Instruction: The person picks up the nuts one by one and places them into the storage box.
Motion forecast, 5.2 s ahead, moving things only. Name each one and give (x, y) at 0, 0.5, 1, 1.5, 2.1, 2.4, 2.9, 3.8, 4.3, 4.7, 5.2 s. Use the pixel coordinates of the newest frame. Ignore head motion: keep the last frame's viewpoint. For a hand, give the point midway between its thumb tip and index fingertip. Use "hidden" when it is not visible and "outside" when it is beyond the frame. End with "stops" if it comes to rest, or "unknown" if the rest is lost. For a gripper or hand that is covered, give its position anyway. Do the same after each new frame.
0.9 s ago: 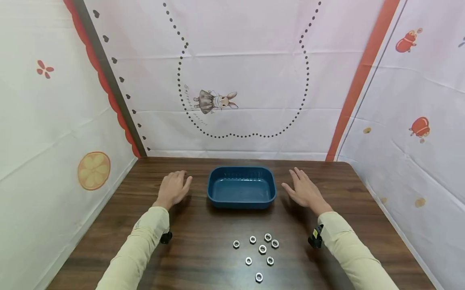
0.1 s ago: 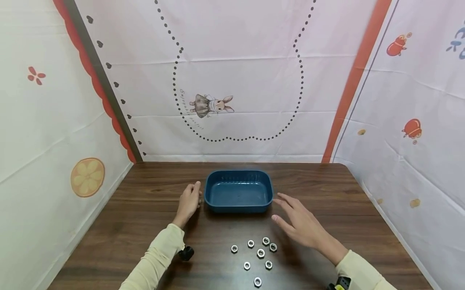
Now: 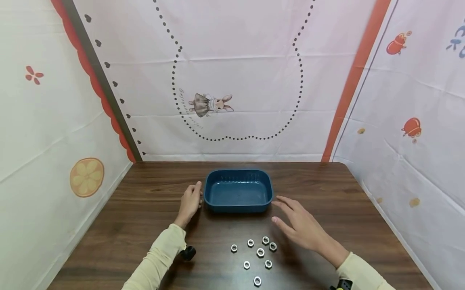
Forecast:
silver hex nut: (273, 246) (273, 246) (273, 245) (278, 237) (263, 195) (243, 181) (223, 179) (223, 188) stops
right hand: (270, 211) (272, 238) (270, 249) (276, 240) (259, 197) (239, 182) (218, 180) (219, 179) (242, 186) (256, 215) (263, 237)

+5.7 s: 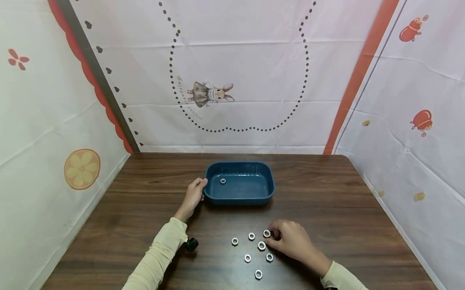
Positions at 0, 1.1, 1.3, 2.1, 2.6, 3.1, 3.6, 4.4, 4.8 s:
silver hex nut: (267, 234) (275, 215) (275, 199) (258, 166) (243, 168) (234, 173) (232, 179) stops
right hand: (264, 238) (272, 219) (272, 204) (254, 169) (240, 170) (230, 174) (228, 180) (243, 168) (264, 200)

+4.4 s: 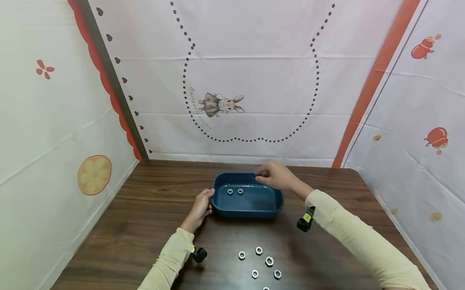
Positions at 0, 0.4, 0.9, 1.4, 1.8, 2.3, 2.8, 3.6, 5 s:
silver hex nut: (278, 274) (278, 274) (278, 274) (279, 273) (278, 274) (281, 270) (286, 234) (269, 186) (254, 186)
right hand: (252, 178) (273, 211) (281, 244) (273, 275) (273, 279) (274, 274) (280, 237) (263, 188) (250, 188)

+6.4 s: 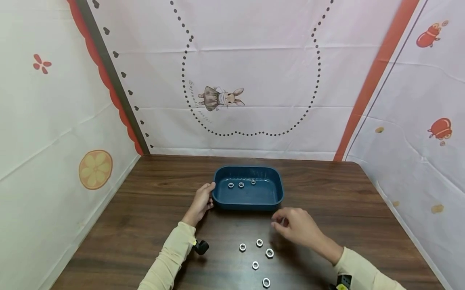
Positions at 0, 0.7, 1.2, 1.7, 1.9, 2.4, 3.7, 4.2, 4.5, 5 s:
silver hex nut: (270, 253) (270, 253) (270, 252) (273, 246) (273, 236) (272, 205) (231, 185) (229, 188) (222, 191) (222, 191)
right hand: (270, 224) (268, 258) (269, 257) (271, 250) (271, 239) (270, 208) (228, 187) (225, 190) (228, 186) (246, 196)

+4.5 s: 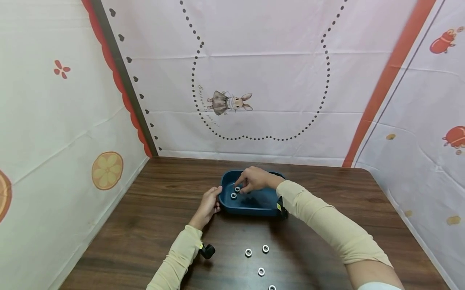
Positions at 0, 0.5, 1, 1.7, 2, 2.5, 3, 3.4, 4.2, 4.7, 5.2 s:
silver hex nut: (265, 248) (265, 248) (265, 248) (266, 247) (266, 247) (268, 248) (271, 240) (270, 213) (256, 184) (243, 187) (238, 192)
right hand: (235, 189) (253, 201) (265, 238) (262, 249) (263, 252) (265, 253) (269, 243) (266, 216) (251, 186) (239, 189) (234, 195)

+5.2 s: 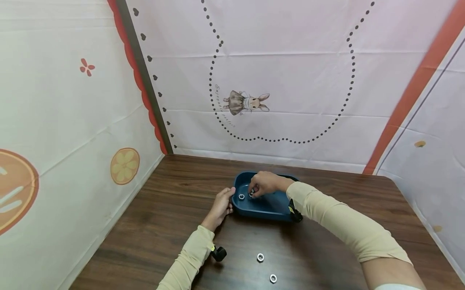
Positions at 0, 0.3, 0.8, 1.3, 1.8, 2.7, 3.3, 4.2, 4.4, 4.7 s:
silver hex nut: outside outside outside outside outside outside outside (307, 232) (300, 219) (292, 201)
right hand: (247, 196) (248, 195) (260, 189) (280, 254) outside outside outside (300, 237) (293, 223) (286, 206)

